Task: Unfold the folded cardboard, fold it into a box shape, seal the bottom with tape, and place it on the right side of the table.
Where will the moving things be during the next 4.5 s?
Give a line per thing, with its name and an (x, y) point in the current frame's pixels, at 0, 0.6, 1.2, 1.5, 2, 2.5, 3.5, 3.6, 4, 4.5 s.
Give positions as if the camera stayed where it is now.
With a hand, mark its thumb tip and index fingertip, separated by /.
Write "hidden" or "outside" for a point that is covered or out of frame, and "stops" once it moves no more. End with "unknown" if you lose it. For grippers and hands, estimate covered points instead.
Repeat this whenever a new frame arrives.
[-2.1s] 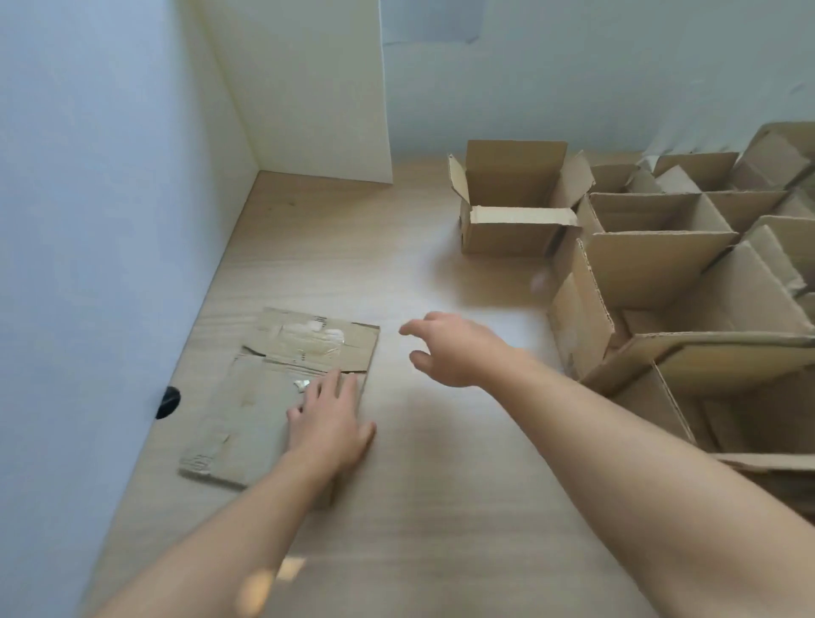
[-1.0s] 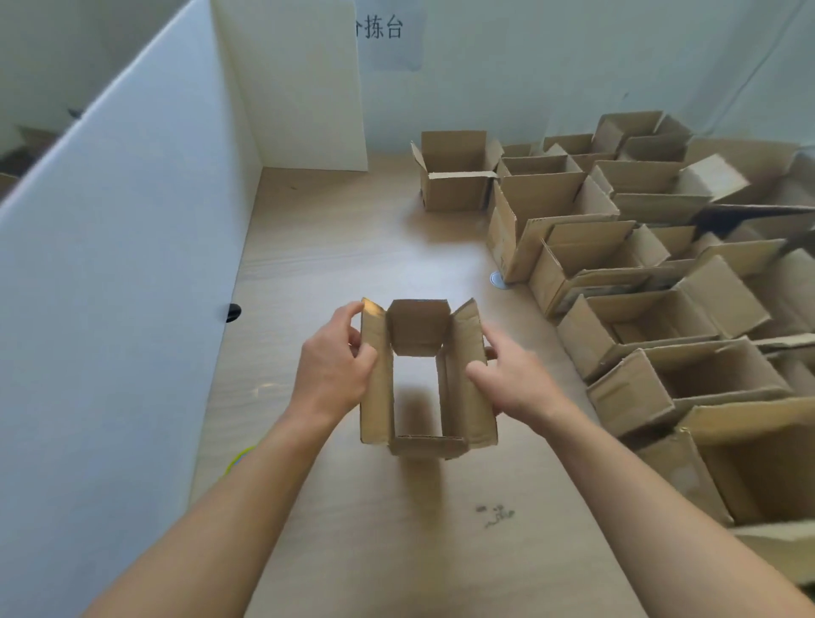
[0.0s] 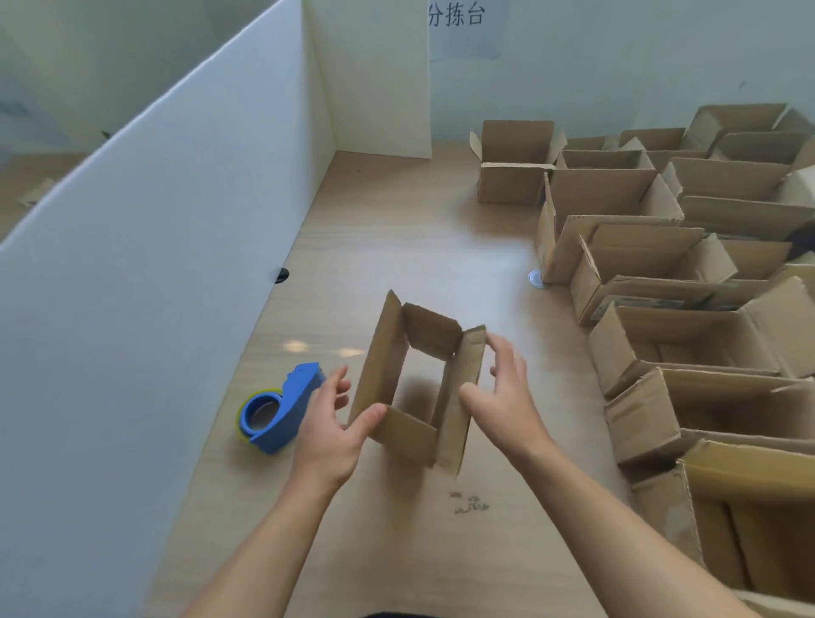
small brown cardboard box: (418, 382) (430, 393) (440, 396) (450, 392) (408, 391) (414, 378) (414, 360) (414, 373) (373, 423) (381, 422)
left hand: (383, 405)/(349, 365) (386, 384)/(388, 357) (416, 398)/(406, 384) (417, 380)/(420, 362) (371, 383)/(376, 363) (376, 362)/(383, 346) (359, 369)/(357, 358) (363, 386)/(364, 373) (332, 445)/(332, 434) (299, 418)/(294, 398)
right hand: (467, 387)/(472, 333) (471, 391)/(470, 373) (484, 375)/(472, 355) (488, 378)/(486, 361) (444, 371)/(441, 354) (423, 401)/(439, 344) (444, 380)/(449, 317) (438, 391)/(437, 329) (391, 444)/(380, 379) (420, 429)/(393, 376)

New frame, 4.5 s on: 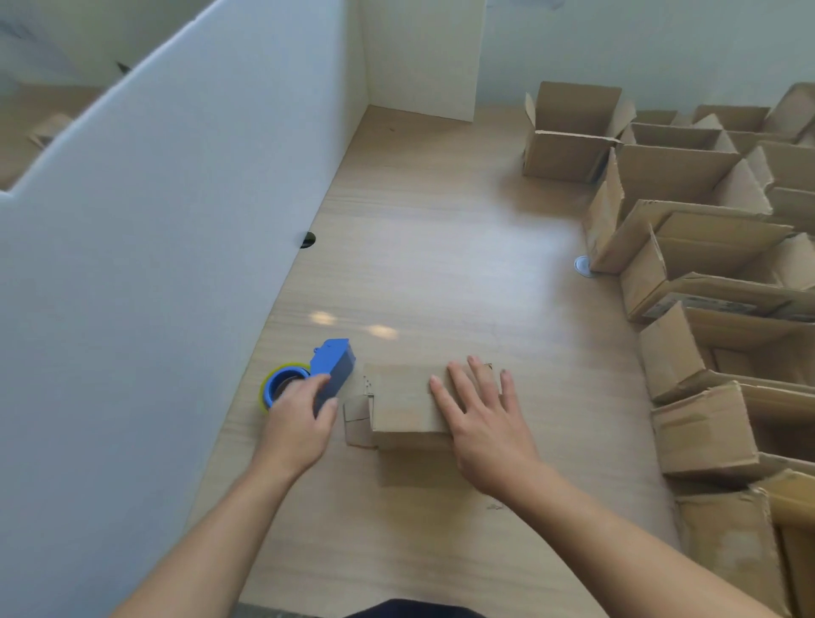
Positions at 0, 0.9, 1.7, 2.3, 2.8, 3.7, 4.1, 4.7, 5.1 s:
small brown cardboard box: (420, 414) (415, 414) (416, 414) (444, 439) (442, 441) (451, 430) (455, 431) (451, 433) (436, 425)
blue tape dispenser: (309, 378) (302, 380) (330, 352) (400, 385) (404, 391) (404, 384) (413, 383) (404, 386) (353, 381)
left hand: (331, 400)/(324, 377) (374, 390)/(379, 367) (325, 346)/(321, 301) (390, 399)/(419, 383) (384, 414)/(424, 378) (419, 375)/(451, 353) (437, 376)/(458, 356) (437, 379)/(449, 354) (382, 376)/(402, 355)
right hand: (460, 424)/(435, 365) (425, 414)/(425, 385) (431, 388)/(434, 355) (450, 383)/(438, 361) (446, 387)/(438, 382) (527, 400)/(515, 414) (497, 409)/(492, 430) (471, 384)/(488, 360) (471, 384)/(474, 361)

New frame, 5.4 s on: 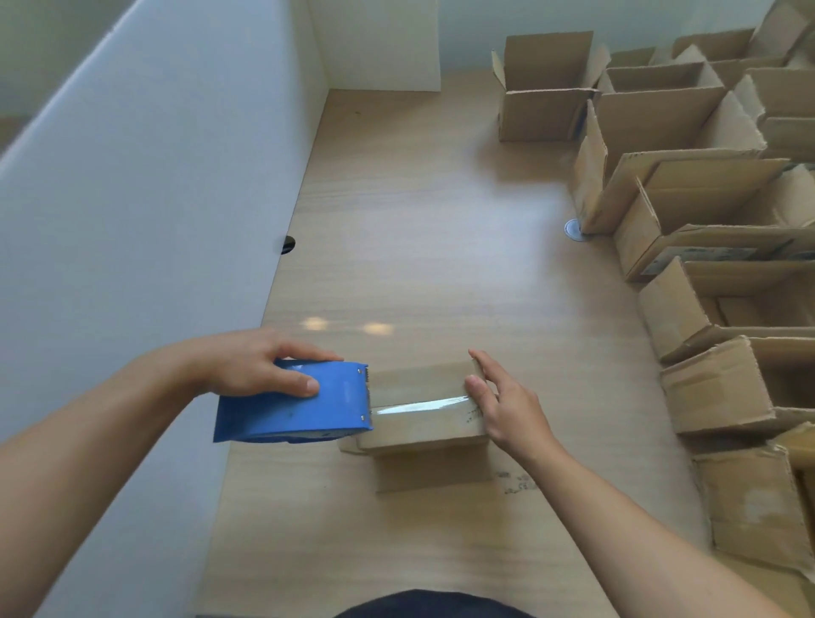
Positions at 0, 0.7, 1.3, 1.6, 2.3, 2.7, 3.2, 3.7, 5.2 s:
small brown cardboard box: (427, 424) (413, 421) (407, 424) (409, 426) (406, 426) (418, 414) (420, 418) (420, 418) (449, 396)
blue tape dispenser: (293, 403) (234, 432) (311, 423) (320, 434) (268, 407) (277, 410) stops
left hand: (315, 389)/(343, 369) (261, 412)/(286, 398) (334, 401)/(345, 381) (338, 402)/(341, 397) (315, 391)/(297, 367) (401, 386)/(357, 379) (371, 385)/(368, 394) (401, 384)/(362, 385) (383, 370)/(381, 392)
right hand: (471, 376)/(471, 349) (470, 378)/(473, 349) (470, 377)/(471, 344) (468, 375)/(472, 343) (468, 386)/(477, 358) (441, 386)/(459, 387) (467, 385)/(460, 403) (434, 394)/(467, 386) (494, 365)/(504, 344)

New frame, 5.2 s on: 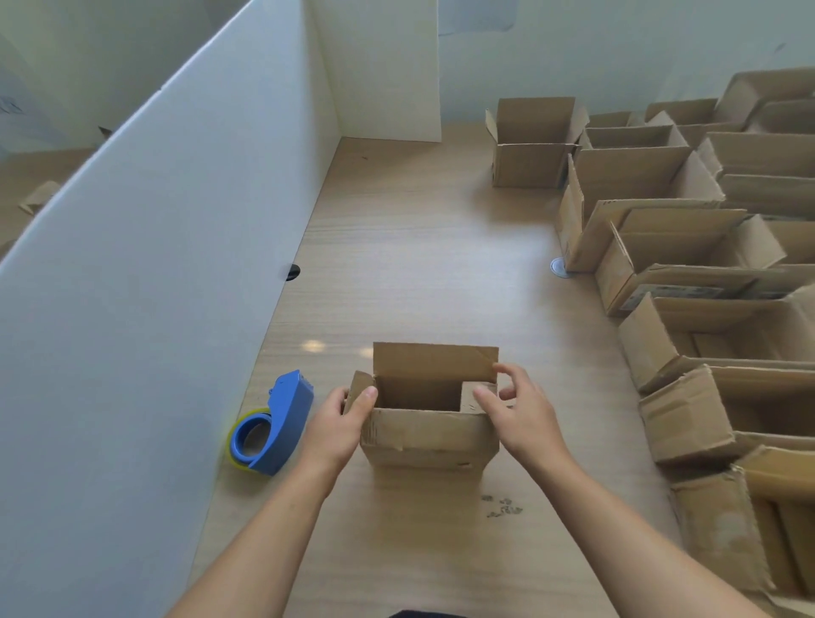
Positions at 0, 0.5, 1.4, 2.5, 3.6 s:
small brown cardboard box: (429, 408) (431, 402) (437, 391) (489, 247) (533, 165)
left hand: (373, 386)/(370, 408) (384, 434)/(384, 398) (360, 413)/(359, 398) (380, 277)/(374, 266) (443, 210)/(443, 205)
right hand: (476, 386)/(487, 367) (507, 375)/(503, 353) (410, 437)/(418, 427) (470, 295)/(474, 270) (523, 193)/(525, 183)

